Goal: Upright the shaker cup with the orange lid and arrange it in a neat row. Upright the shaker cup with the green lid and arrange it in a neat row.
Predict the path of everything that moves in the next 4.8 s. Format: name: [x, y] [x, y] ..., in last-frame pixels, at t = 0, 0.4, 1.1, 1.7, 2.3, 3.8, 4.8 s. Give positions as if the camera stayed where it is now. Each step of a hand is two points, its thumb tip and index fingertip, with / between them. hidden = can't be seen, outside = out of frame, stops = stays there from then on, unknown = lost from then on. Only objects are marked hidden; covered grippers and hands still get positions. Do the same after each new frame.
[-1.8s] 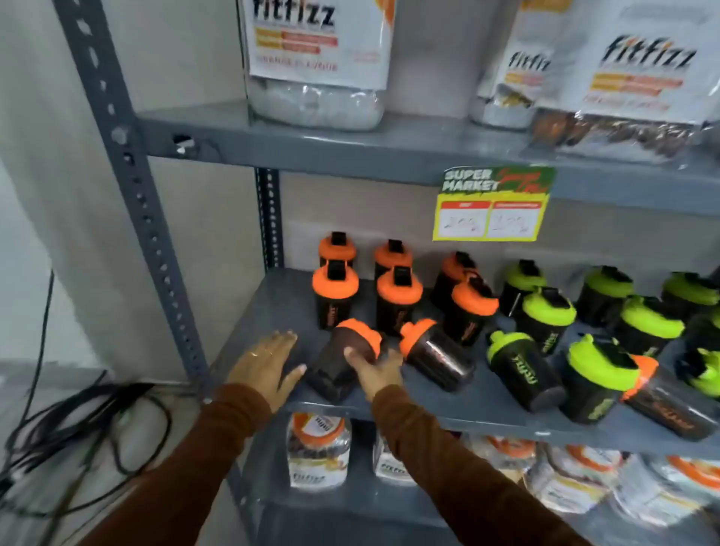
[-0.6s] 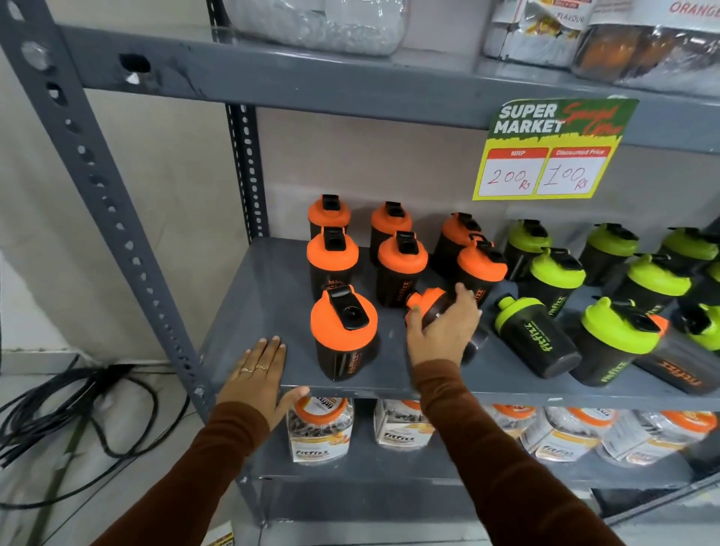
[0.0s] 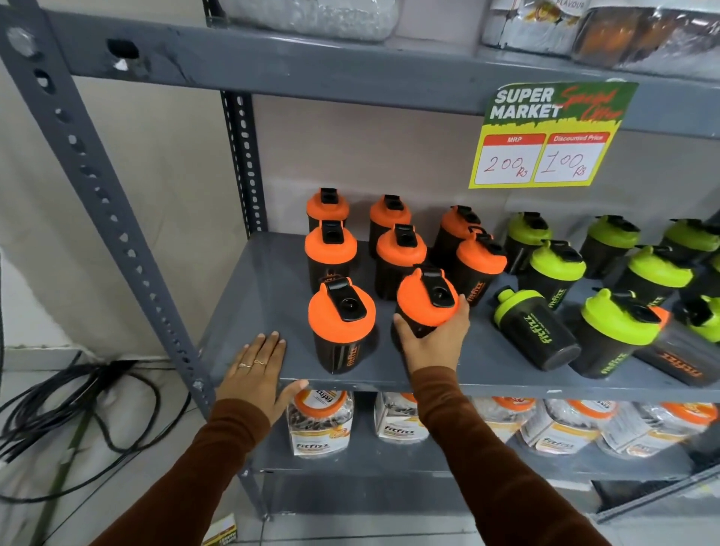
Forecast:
orange-lid black shaker cup: [428, 304] [416, 312] stops
orange-lid black shaker cup: [678, 350] [678, 350] [678, 350] [678, 350] [678, 350] [532, 299] [519, 316]
green-lid black shaker cup: [536, 329] [536, 329] [526, 304] outside outside [717, 327] [717, 327]
green-lid black shaker cup: [705, 319] [705, 319] [705, 319] [705, 319] [705, 319] [705, 319] [719, 335]
left hand: [303, 366]/[272, 355] [382, 443]/[369, 407] [495, 381]/[463, 384] [573, 378]/[506, 358] [552, 382]/[518, 343] [497, 371]/[462, 377] [670, 414]/[650, 385]
right hand: [395, 319]/[458, 294] [439, 354]/[466, 309] [509, 332]/[549, 269] outside [692, 322]/outside [509, 323]/[548, 277] outside

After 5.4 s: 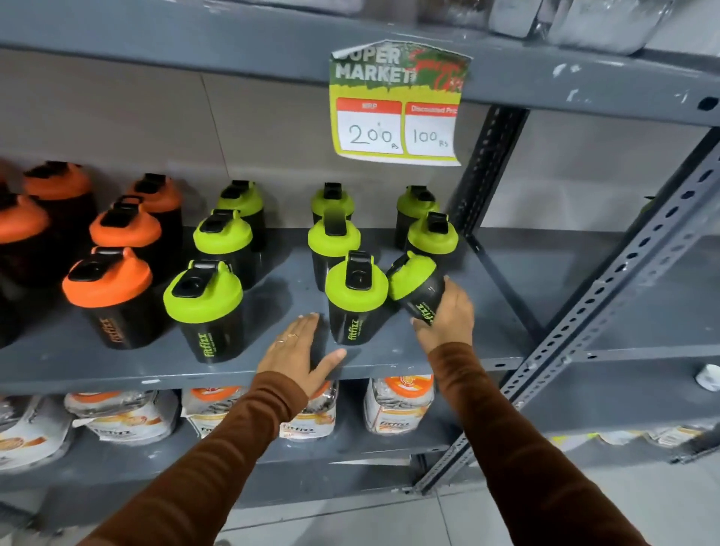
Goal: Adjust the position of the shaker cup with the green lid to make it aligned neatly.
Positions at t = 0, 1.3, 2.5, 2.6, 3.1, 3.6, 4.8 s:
green-lid black shaker cup: [357, 298] [337, 303] [337, 308] [338, 307] [339, 309] [345, 309] [345, 310]
green-lid black shaker cup: [419, 288] [450, 304] [451, 309] [452, 308] [458, 314] stops
left hand: [346, 347]/[314, 309] [361, 350]/[322, 315] [352, 357]/[324, 321] [352, 357]/[324, 321] [330, 363]/[305, 314] [234, 345]/[170, 317] [230, 353]/[198, 321]
right hand: [414, 320]/[445, 278] [426, 346]/[462, 311] [432, 356]/[461, 322] [431, 357]/[461, 322] [412, 359]/[454, 349] [312, 356]/[373, 311] [315, 350]/[358, 318]

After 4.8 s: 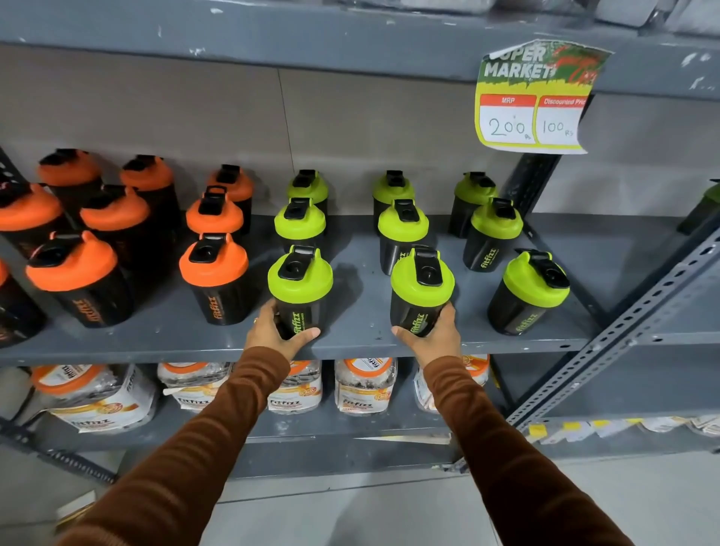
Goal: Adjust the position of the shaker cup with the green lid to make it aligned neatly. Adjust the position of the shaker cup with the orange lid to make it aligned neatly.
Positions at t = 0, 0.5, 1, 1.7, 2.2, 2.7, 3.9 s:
orange-lid black shaker cup: [82, 279] [82, 279] [75, 278] [92, 287] [95, 290] [93, 292] [98, 290]
orange-lid black shaker cup: [218, 278] [218, 278] [218, 276] [209, 287] stops
left hand: [319, 329]/[286, 301] [282, 327]/[257, 308] [115, 317]/[56, 298] [113, 330]/[81, 296] [115, 334]/[85, 299] [112, 337]/[84, 303] [111, 343]/[82, 298]
right hand: [394, 328]/[431, 299] [335, 335]/[393, 306] [181, 316]/[246, 280] [171, 325]/[235, 292] [178, 337]/[230, 298] [176, 337]/[229, 298] [182, 342]/[239, 290]

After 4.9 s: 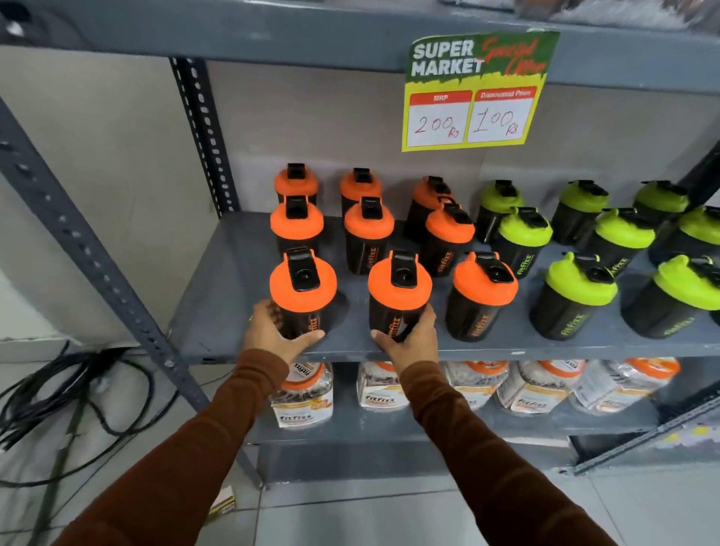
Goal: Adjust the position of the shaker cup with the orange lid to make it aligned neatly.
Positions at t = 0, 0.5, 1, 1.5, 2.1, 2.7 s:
left hand: [322, 335]/[282, 305] [315, 343]/[289, 310] [312, 346]/[292, 313] [312, 346]/[291, 312] [315, 349]/[286, 306] [307, 349]/[284, 313]
right hand: [370, 334]/[413, 303] [369, 335]/[410, 307] [372, 342]/[409, 306] [368, 345]/[403, 311] stops

